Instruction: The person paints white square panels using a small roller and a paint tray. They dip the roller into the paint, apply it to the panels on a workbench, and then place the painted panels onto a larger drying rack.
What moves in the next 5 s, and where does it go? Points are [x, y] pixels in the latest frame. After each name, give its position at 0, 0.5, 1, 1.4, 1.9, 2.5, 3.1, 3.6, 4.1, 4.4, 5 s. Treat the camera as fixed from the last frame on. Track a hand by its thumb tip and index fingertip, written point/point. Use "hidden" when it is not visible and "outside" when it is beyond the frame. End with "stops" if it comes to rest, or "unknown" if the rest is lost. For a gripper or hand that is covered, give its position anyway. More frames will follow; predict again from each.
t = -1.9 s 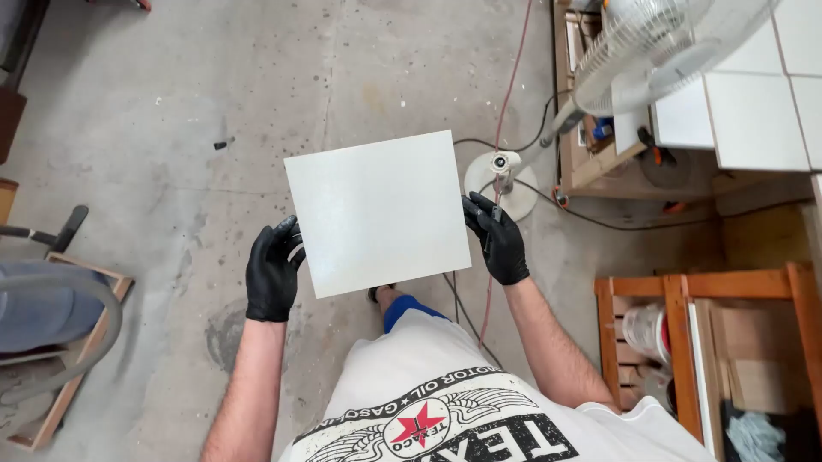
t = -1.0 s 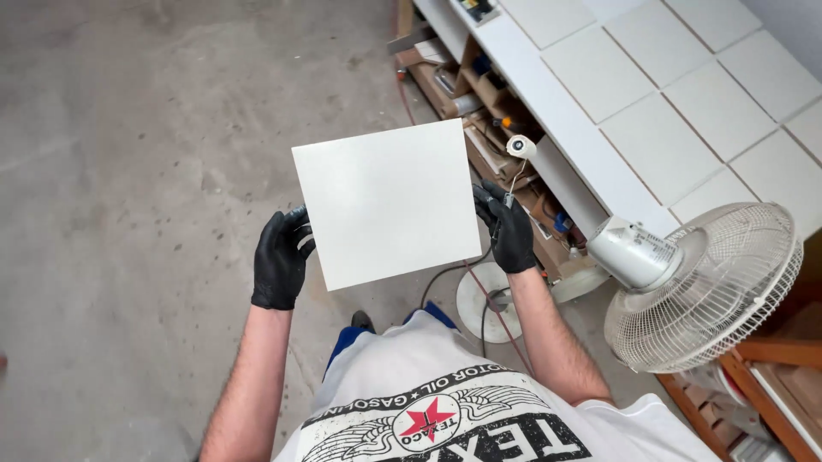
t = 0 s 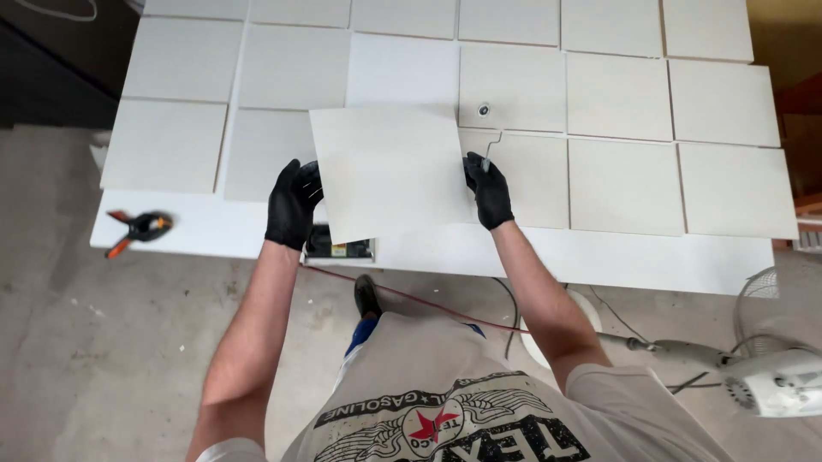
white square panel: [390, 172] [398, 96] [396, 96] [396, 100] [398, 98] [399, 96] [408, 89] stops
white square panel: [392, 172] [392, 172] [392, 172] [392, 172] [392, 172] [392, 172] [392, 172] [386, 173] [391, 172] [406, 177] outside
small paint roller: [492, 131] [478, 71] [464, 64] [458, 65] [464, 63] [453, 182] [443, 160] [448, 149] [469, 150] [498, 176] outside
left hand: [296, 163]/[313, 161] [322, 36]/[331, 46] [329, 31]/[338, 47] [332, 41]/[339, 57] [334, 46]/[338, 63] [339, 42]/[341, 65] [341, 155]/[333, 163] [343, 193]/[341, 185] [340, 192]/[335, 179] [352, 180]/[345, 182] outside/[520, 442]
right hand: [468, 164]/[470, 152] [454, 91]/[459, 89] [445, 84]/[453, 79] [442, 87]/[449, 80] [440, 85]/[448, 77] [439, 198]/[440, 187] [430, 176]/[436, 168] [439, 170]/[443, 166] [446, 166]/[453, 170] [465, 189]/[474, 190] outside

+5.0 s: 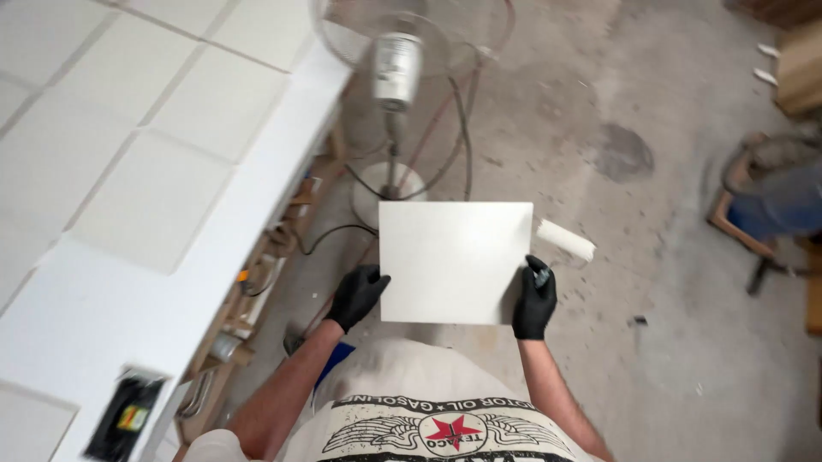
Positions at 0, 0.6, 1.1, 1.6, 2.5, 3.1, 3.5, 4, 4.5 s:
white square panel: [453, 262] [616, 120] outside outside outside outside outside outside outside
small paint roller: [559, 253] [741, 124] outside outside outside outside outside outside outside
left hand: [394, 276]/[382, 275] [566, 115]/[551, 119] outside outside outside outside outside outside outside
right hand: [525, 267]/[534, 259] [698, 133]/[702, 127] outside outside outside outside outside outside outside

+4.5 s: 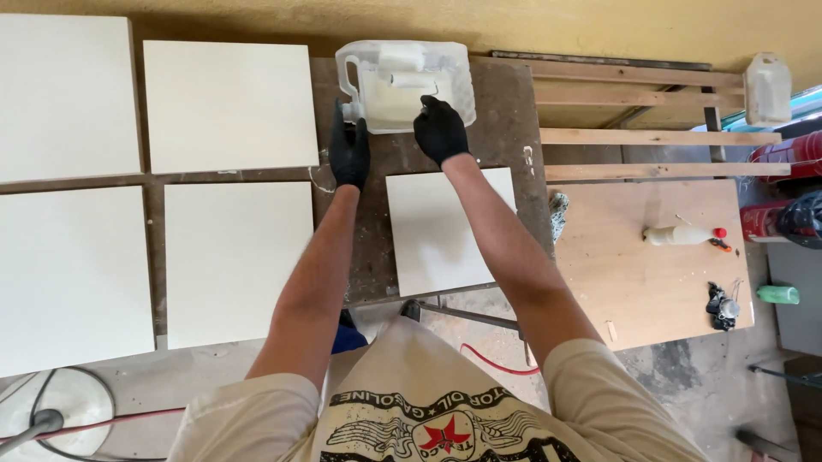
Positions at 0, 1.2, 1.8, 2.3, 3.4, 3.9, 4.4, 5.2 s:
small paint roller: [417, 89] [403, 85] [395, 86] [392, 79] [399, 89] [399, 84] [395, 79] [432, 126]
right hand: [422, 115]/[423, 108] [405, 98]/[410, 89] [396, 103]/[402, 91] [394, 97]/[399, 85] [398, 108]/[405, 96] [404, 97]/[406, 89] [400, 97]/[402, 86] [445, 164]/[442, 143]

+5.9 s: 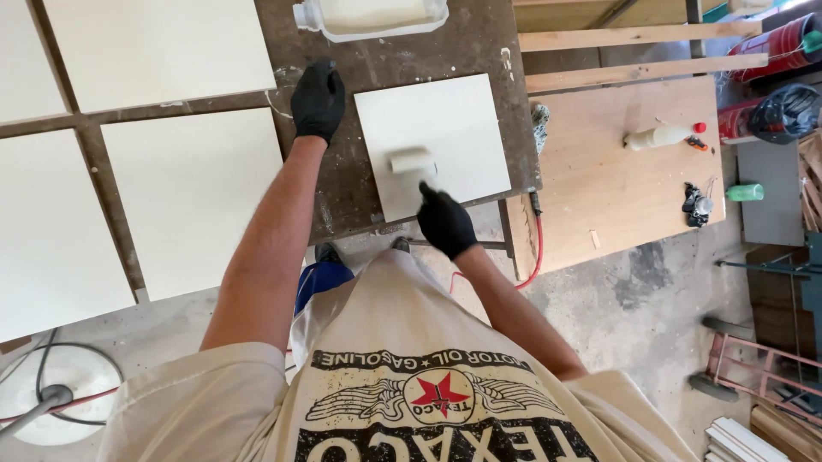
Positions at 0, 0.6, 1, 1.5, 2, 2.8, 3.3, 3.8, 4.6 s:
small paint roller: [416, 168] [412, 195] [394, 119] [385, 114] [385, 111] [419, 214] [432, 206] [447, 187] [444, 113]
right hand: [425, 206]/[421, 182] [425, 232]/[419, 207] [400, 151]/[398, 131] [393, 147]/[389, 128] [393, 142]/[391, 124] [433, 253]/[428, 229] [439, 239]/[441, 217] [458, 221]/[458, 199] [455, 146]/[450, 125]

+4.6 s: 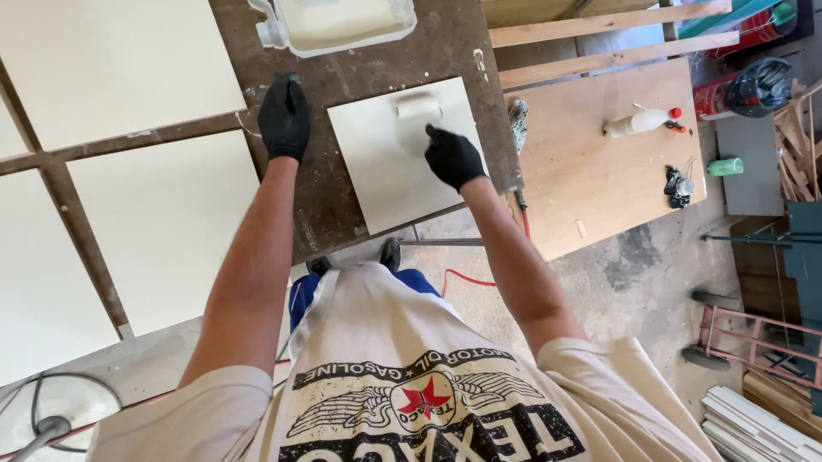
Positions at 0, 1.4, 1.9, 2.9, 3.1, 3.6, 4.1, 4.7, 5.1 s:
small paint roller: [420, 114] [460, 172] [464, 165] [478, 182] [461, 97] [462, 104] [480, 182] [474, 174] [490, 176]
left hand: [293, 84]/[296, 77] [289, 85]/[291, 78] [290, 80]/[282, 74] [286, 80]/[277, 76] [285, 78]/[277, 74] [286, 82]/[277, 76] [287, 83]/[291, 77] stops
right hand: [434, 147]/[427, 126] [473, 199]/[464, 182] [470, 193]/[469, 176] [481, 213]/[481, 191] [467, 132]/[462, 111] [464, 138]/[463, 119] [509, 207]/[497, 191] [493, 171]/[488, 168] [507, 169]/[506, 167]

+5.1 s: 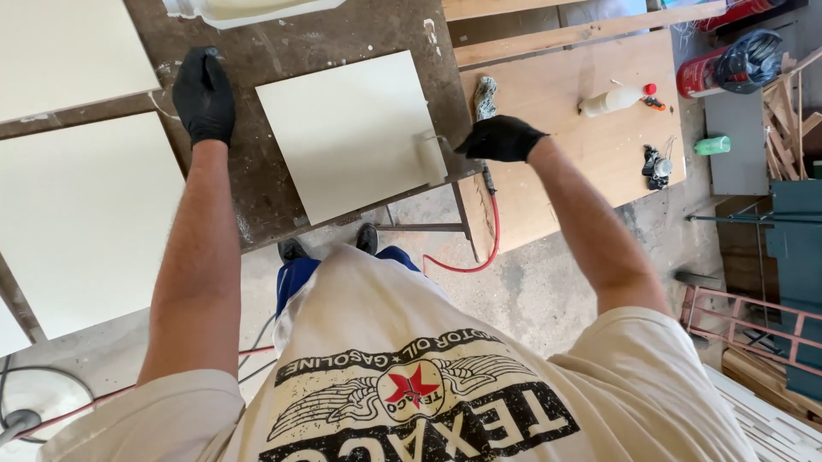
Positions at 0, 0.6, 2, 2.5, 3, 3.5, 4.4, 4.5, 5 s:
small paint roller: [438, 155] [405, 170] [325, 199] [315, 204] [349, 198] [320, 211] [458, 172] [461, 175] [415, 114]
right hand: [453, 147]/[457, 145] [434, 170]/[420, 165] [351, 193]/[341, 187] [340, 196]/[332, 195] [390, 190]/[365, 192] [357, 202]/[337, 206] [486, 182]/[476, 175] [486, 197]/[479, 184] [423, 141]/[420, 129]

